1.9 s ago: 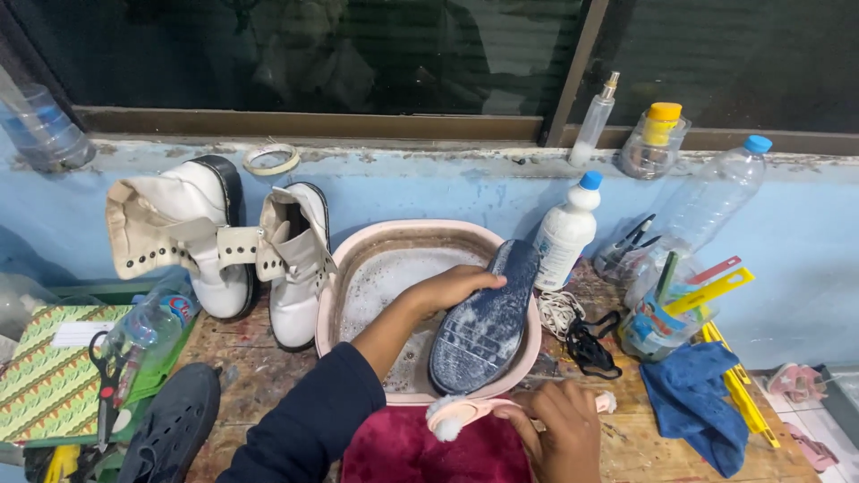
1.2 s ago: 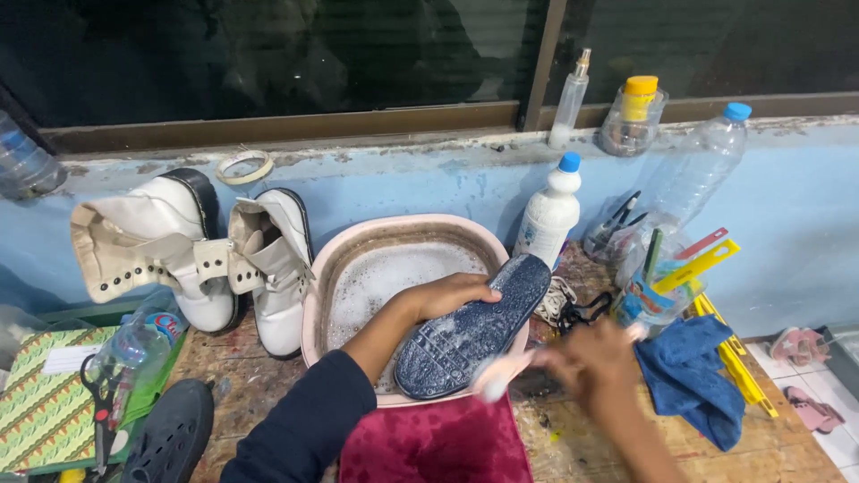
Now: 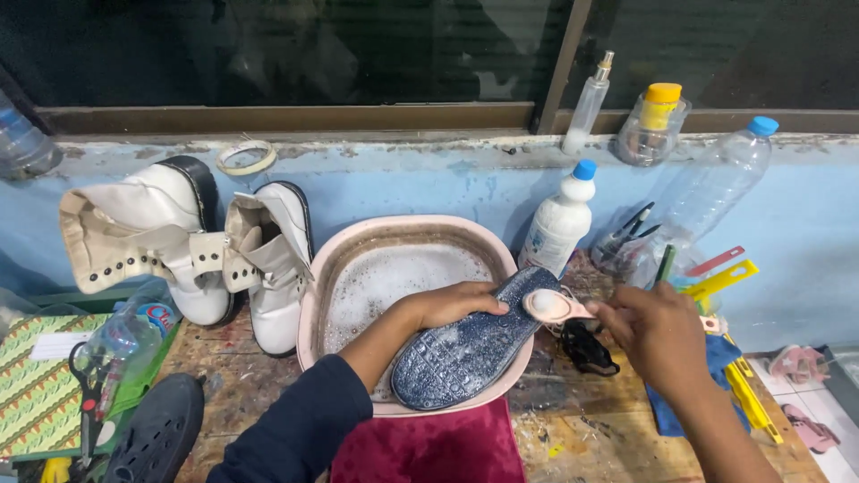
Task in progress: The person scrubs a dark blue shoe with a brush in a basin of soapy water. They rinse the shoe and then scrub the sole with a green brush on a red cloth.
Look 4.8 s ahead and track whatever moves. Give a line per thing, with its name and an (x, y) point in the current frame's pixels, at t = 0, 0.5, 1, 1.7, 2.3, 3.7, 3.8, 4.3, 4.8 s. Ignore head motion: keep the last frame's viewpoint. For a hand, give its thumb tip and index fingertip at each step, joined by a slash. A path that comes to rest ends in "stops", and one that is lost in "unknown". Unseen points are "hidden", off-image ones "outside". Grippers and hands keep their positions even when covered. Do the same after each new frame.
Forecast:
pink long-handled brush: (617, 315) (540, 370) (590, 308) (628, 276) (620, 272) (551, 314) (501, 356) (572, 299) (581, 352)
left hand: (507, 306)/(516, 293) (509, 297)/(522, 293) (507, 296)/(515, 286) (508, 299)/(523, 290) (509, 307)/(525, 292) (495, 271)/(509, 302) (494, 270)/(507, 302) (491, 284)/(503, 291) (501, 291)/(515, 301)
right hand: (587, 310)/(601, 326) (524, 367)/(546, 373) (558, 320)/(580, 327) (596, 288)/(610, 285) (582, 271)/(610, 282) (527, 310)/(538, 318) (483, 350)/(497, 351) (533, 303)/(550, 305) (547, 367)/(570, 368)

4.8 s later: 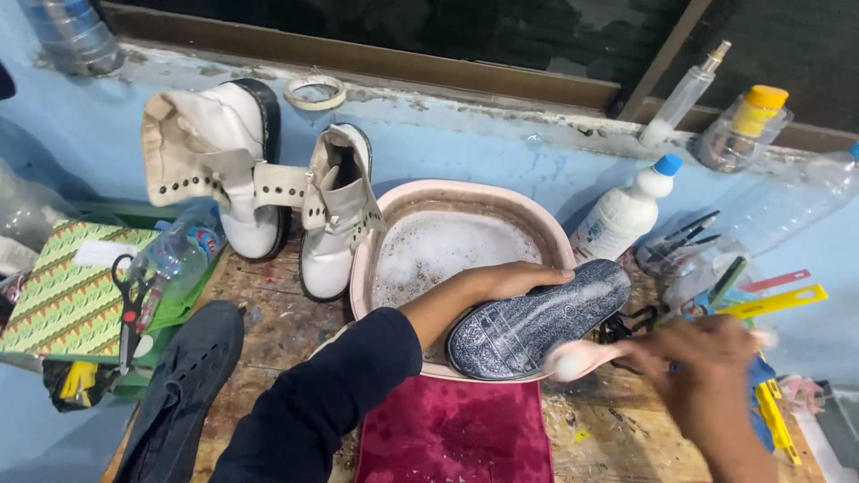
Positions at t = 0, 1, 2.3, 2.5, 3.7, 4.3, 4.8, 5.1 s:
pink long-handled brush: (650, 349) (660, 343) (665, 340) (597, 380) (622, 367) (655, 348) (658, 351) (630, 361)
left hand: (574, 276)/(573, 288) (573, 287)/(577, 289) (566, 295)/(564, 304) (565, 297)/(559, 299) (579, 313)/(574, 326) (586, 329)/(580, 317) (566, 300)/(563, 301) (568, 277)/(572, 306)
right hand: (611, 357)/(633, 362) (625, 340)/(645, 350) (647, 343)/(651, 351) (577, 376)/(579, 376) (628, 357)/(634, 367) (658, 339)/(658, 365) (639, 343)/(645, 356) (615, 349)/(626, 367)

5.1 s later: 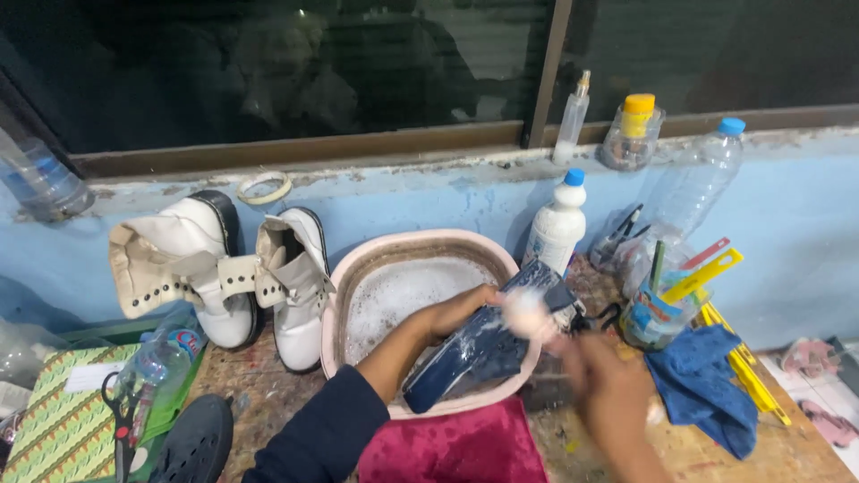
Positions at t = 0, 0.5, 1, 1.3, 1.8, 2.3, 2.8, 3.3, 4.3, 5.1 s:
dark blue rubber shoe: (483, 341) (479, 326) (480, 310) (467, 298) (461, 288) (404, 241) (387, 238) (409, 250) (417, 252) (398, 240)
pink long-handled brush: (574, 357) (547, 359) (518, 391) (490, 393) (490, 370) (524, 333) (506, 321) (507, 323) (512, 324) (521, 317)
left hand: (503, 295)/(517, 319) (495, 278)/(508, 293) (478, 268)/(494, 277) (462, 254)/(486, 266) (455, 246)/(493, 262) (381, 218)/(389, 211) (381, 216)/(363, 197) (372, 223)/(403, 212) (383, 224)/(418, 214) (379, 222)/(385, 205)
right hand: (558, 349)/(574, 363) (525, 365)/(539, 374) (510, 379)/(520, 380) (459, 390)/(493, 398) (464, 381)/(492, 379) (509, 345)/(521, 337) (500, 334)/(509, 328) (504, 336)/(501, 329) (499, 331)/(500, 325) (515, 311)/(515, 309)

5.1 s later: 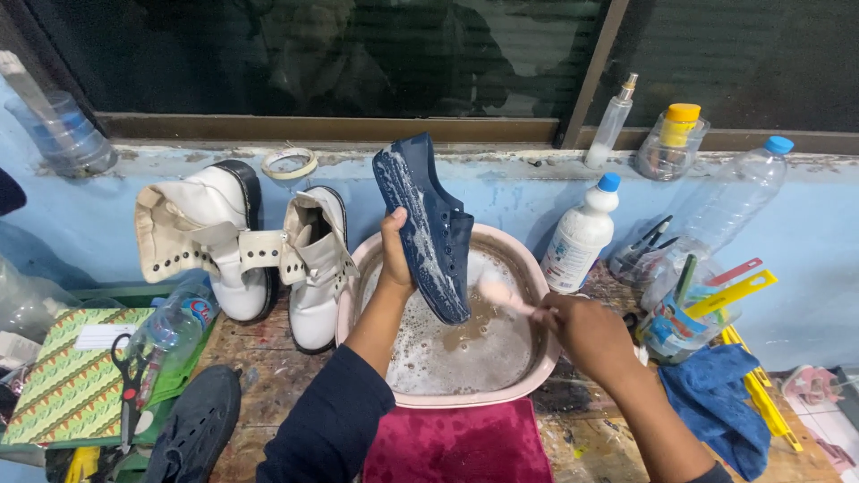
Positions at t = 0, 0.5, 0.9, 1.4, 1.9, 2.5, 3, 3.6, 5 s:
dark blue rubber shoe: (427, 228) (432, 228) (432, 228) (444, 231) (457, 234) (431, 195) (430, 204) (431, 209) (430, 219)
pink long-handled brush: (556, 319) (634, 337) (650, 381) (657, 399) stops
left hand: (411, 208)/(415, 191) (410, 217)/(423, 203) (413, 217)/(424, 200) (439, 214)/(425, 187) (462, 216)/(442, 192) (449, 216)/(412, 188) (450, 214)/(405, 188) (449, 213)/(407, 194) (454, 213)/(407, 198)
right hand: (544, 312)/(542, 310) (622, 339)/(619, 341) (654, 395)/(654, 382) (488, 296)/(496, 261) (468, 282)/(467, 240) (493, 269)/(484, 280) (502, 154)/(477, 152) (491, 179)/(484, 196) (487, 225)/(483, 234)

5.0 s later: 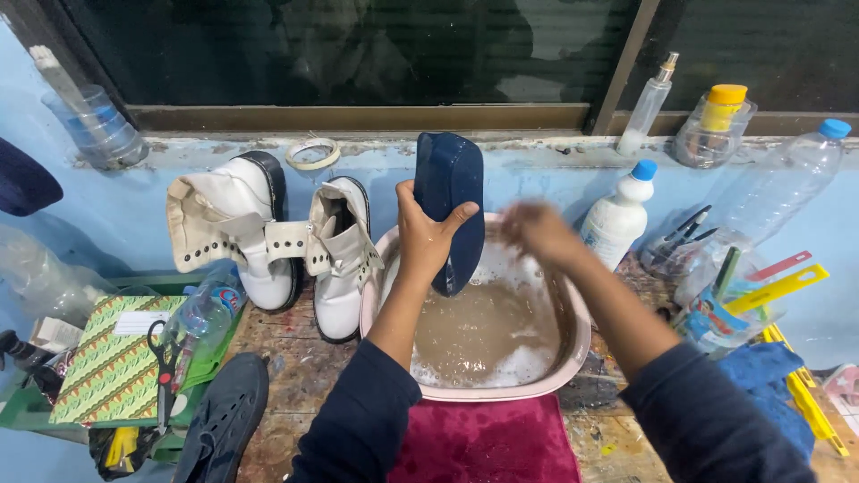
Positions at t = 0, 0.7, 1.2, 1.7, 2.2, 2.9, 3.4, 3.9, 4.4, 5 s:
dark blue rubber shoe: (450, 209) (445, 209) (441, 212) (435, 216) (442, 213) (447, 212) (460, 218) (472, 204) (483, 196) (519, 235)
left hand: (475, 203)/(426, 188) (429, 186)/(411, 192) (395, 195)/(387, 167) (382, 209)/(379, 197) (412, 186)/(407, 191) (419, 191)/(416, 196) (428, 199)/(435, 208) (450, 205)/(445, 213) (481, 219)/(451, 215) (497, 219)/(491, 228)
right hand: (508, 215)/(505, 225) (502, 191)/(492, 194) (498, 306)/(499, 312) (498, 312)/(507, 323) (501, 265)/(495, 278) (500, 304)/(496, 313) (502, 261)/(495, 249) (516, 249)/(506, 263) (511, 225)/(521, 166) (494, 262)/(521, 224)

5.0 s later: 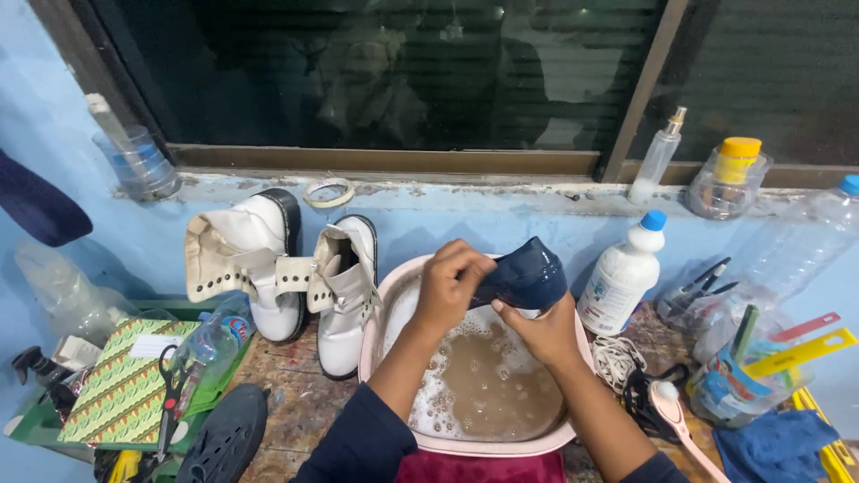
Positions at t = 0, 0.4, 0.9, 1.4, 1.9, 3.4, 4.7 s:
dark blue rubber shoe: (521, 276) (524, 264) (528, 271) (486, 273) (491, 247) (505, 263) (487, 250)
pink long-handled brush: (690, 440) (690, 440) (690, 440) (690, 440) (690, 440) (690, 440) outside
left hand: (495, 260)/(491, 269) (425, 229)/(439, 227) (469, 236)/(461, 249) (490, 246)/(482, 239) (490, 254)/(449, 216) (493, 255)/(508, 249) (456, 262)/(476, 247)
right hand: (495, 303)/(525, 265) (526, 284)/(552, 262) (515, 299)/(549, 255) (499, 318)/(485, 297) (497, 307)/(513, 263) (521, 341)/(533, 308) outside

